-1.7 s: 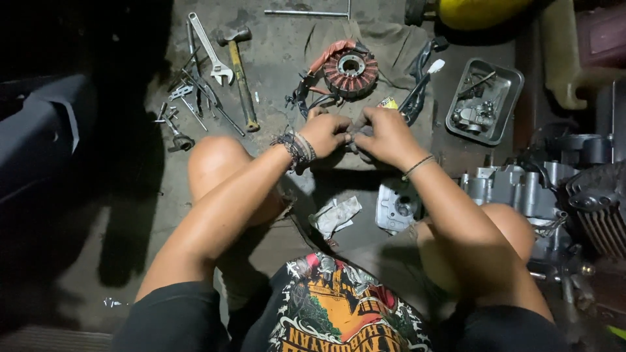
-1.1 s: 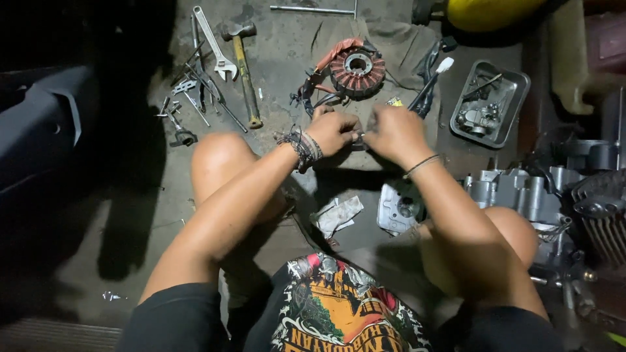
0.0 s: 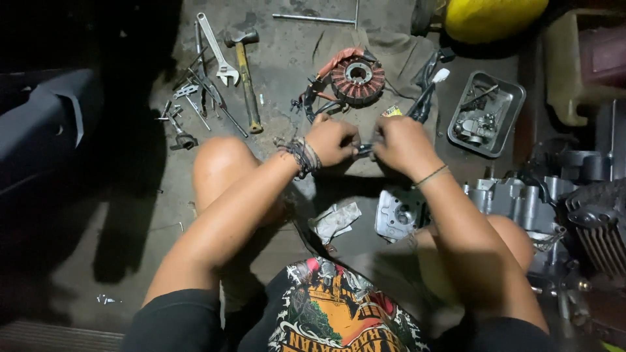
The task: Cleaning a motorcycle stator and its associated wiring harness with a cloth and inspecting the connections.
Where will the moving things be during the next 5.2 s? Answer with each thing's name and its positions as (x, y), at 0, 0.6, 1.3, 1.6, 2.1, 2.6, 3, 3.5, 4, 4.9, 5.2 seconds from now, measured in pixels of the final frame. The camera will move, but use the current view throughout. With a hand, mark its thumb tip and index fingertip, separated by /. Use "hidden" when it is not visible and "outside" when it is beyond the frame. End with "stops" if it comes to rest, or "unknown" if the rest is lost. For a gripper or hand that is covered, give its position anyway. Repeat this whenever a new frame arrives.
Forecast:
copper-coil stator with black wiring harness: (357, 79) (360, 79) (358, 79) (360, 80) (356, 80) (366, 77) (360, 78) (354, 66) (348, 63) (359, 79) (361, 80)
dirty grey cleaning rag: (378, 140) (388, 121) (374, 88) (398, 87) (384, 82) (389, 81) (392, 83) (337, 77) (337, 76) (368, 103) (374, 96)
left hand: (359, 151)/(356, 140) (359, 161)/(352, 147) (365, 158)/(355, 146) (364, 159)/(354, 145) (364, 158)/(356, 147) (359, 92)/(354, 78) (338, 67)/(334, 64) (332, 69)/(326, 75) (329, 71)/(333, 71) (333, 71)/(334, 69) (335, 70)/(334, 67)
right hand: (377, 148)/(378, 136) (383, 127)/(387, 117) (376, 98)/(375, 84) (393, 93)/(394, 83) (380, 94)/(380, 79) (389, 91)/(391, 79) (393, 88)/(392, 79) (339, 90)/(338, 81) (339, 90)/(348, 90) (370, 97)/(361, 96) (376, 110)/(373, 98)

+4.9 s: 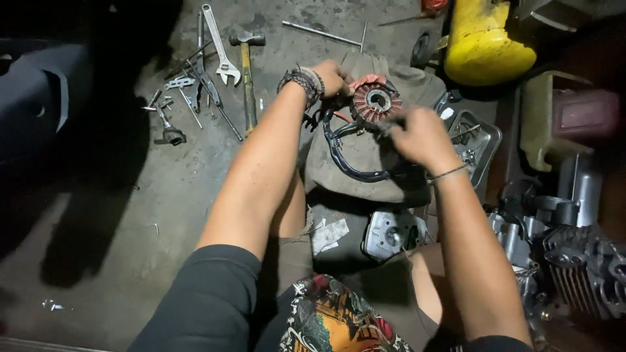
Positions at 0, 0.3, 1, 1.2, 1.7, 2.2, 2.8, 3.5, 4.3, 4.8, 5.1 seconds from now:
copper-coil stator with black wiring harness: (376, 105) (374, 105) (375, 107) (375, 107) (376, 106) (347, 99) (373, 99) (378, 103) (387, 102) (383, 55) (356, 35)
dirty grey cleaning rag: (388, 132) (392, 125) (408, 100) (404, 111) (403, 114) (359, 79) (374, 116) (442, 114) (448, 169) (458, 135) (464, 137)
left hand: (352, 93)/(352, 91) (352, 92)/(349, 88) (350, 88)/(348, 91) (355, 93)/(353, 91) (357, 80)/(362, 76) (349, 83)/(349, 86) (354, 83)/(351, 86) (369, 76)/(368, 61) (393, 129)/(378, 80) (404, 69)/(373, 37) (344, 16)/(362, 28)
right hand: (393, 127)/(382, 124) (393, 139)/(390, 126) (408, 99)/(409, 88) (402, 123)/(402, 113) (409, 118)/(400, 102) (361, 84)/(368, 93) (372, 123)/(379, 124) (463, 145)/(466, 126) (437, 133)/(450, 149) (439, 130)/(440, 141) (450, 130)/(449, 141)

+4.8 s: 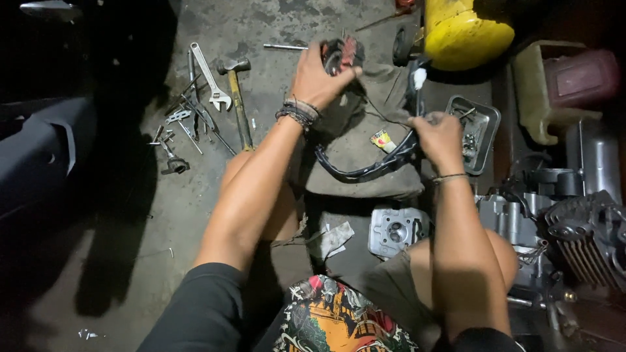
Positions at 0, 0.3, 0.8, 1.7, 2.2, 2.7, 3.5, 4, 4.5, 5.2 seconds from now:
copper-coil stator with black wiring harness: (340, 59) (307, 46) (303, 38) (318, 91) (312, 88) (303, 80) (312, 82) (317, 90) (307, 89) (312, 88)
dirty grey cleaning rag: (430, 121) (436, 122) (433, 132) (359, 76) (370, 66) (343, 128) (289, 111) (300, 88) (303, 90) (303, 77)
left hand: (358, 68)/(328, 45) (288, 31)/(308, 39) (256, 34)/(294, 17) (276, 75)/(313, 62) (266, 74)/(305, 61) (257, 72)/(295, 54) (268, 73)/(302, 68) (274, 76)/(302, 85) (273, 67)/(308, 77) (275, 67)/(307, 73)
right hand: (411, 120)/(414, 130) (421, 117)/(423, 129) (422, 113)/(437, 120) (353, 66)/(351, 50) (372, 66)/(355, 49) (343, 133)/(334, 121) (305, 114)/(293, 85) (304, 94)/(298, 72) (307, 99)/(298, 76) (307, 90)/(300, 64)

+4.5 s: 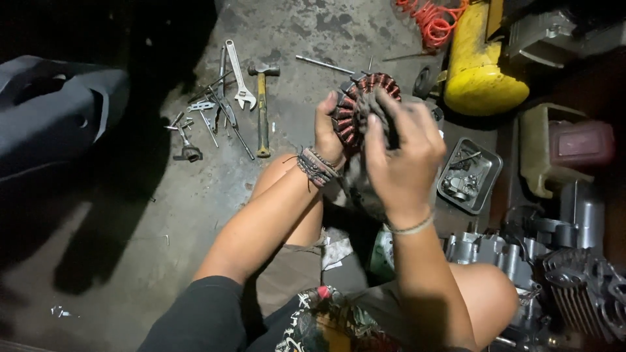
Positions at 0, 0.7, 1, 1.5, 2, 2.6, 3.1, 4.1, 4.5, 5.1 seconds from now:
copper-coil stator with black wiring harness: (364, 108) (364, 108) (363, 104) (361, 102) (357, 102) (364, 110) (365, 105) (366, 99) (354, 96) (360, 106)
dirty grey cleaning rag: (375, 110) (376, 98) (353, 142) (357, 141) (383, 137) (392, 107) (370, 111) (348, 118) (365, 122) (388, 117)
left hand: (339, 82)/(367, 97) (337, 82)/(362, 93) (326, 86)/(352, 87) (327, 85)/(357, 86) (312, 82)/(346, 78) (327, 85)/(357, 84) (331, 88)/(349, 99) (328, 94)/(347, 99) (308, 79)/(337, 77) (325, 83)/(360, 78)
right hand: (375, 118)/(374, 96) (375, 110)/(377, 86) (353, 154)/(349, 138) (361, 152)/(354, 140) (389, 122)/(386, 114) (389, 110)/(389, 99) (359, 121)/(356, 115) (349, 133)/(343, 115) (373, 138)/(365, 117) (385, 129)/(386, 111)

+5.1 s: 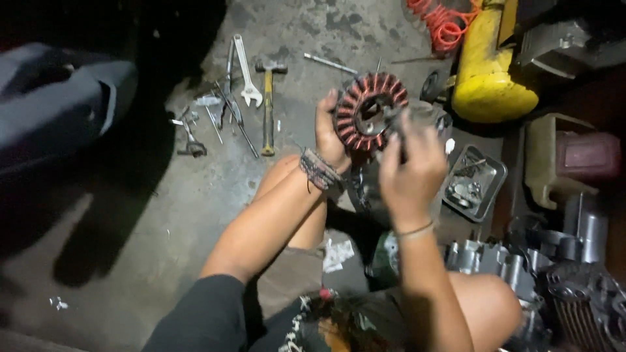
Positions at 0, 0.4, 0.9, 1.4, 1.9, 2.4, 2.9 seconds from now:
dirty grey cleaning rag: (399, 125) (419, 125) (418, 124) (412, 112) (403, 112) (403, 116) (408, 119)
left hand: (336, 88)/(372, 84) (329, 92)/(363, 87) (336, 90)/(370, 89) (329, 91)/(360, 89) (338, 92)/(372, 91) (333, 91)/(364, 92) (336, 93)/(364, 91)
right hand: (396, 137)/(397, 118) (416, 126)/(419, 107) (415, 130)/(414, 114) (410, 120)/(412, 104) (405, 126)/(402, 111) (406, 124)/(402, 109) (403, 128)/(399, 114)

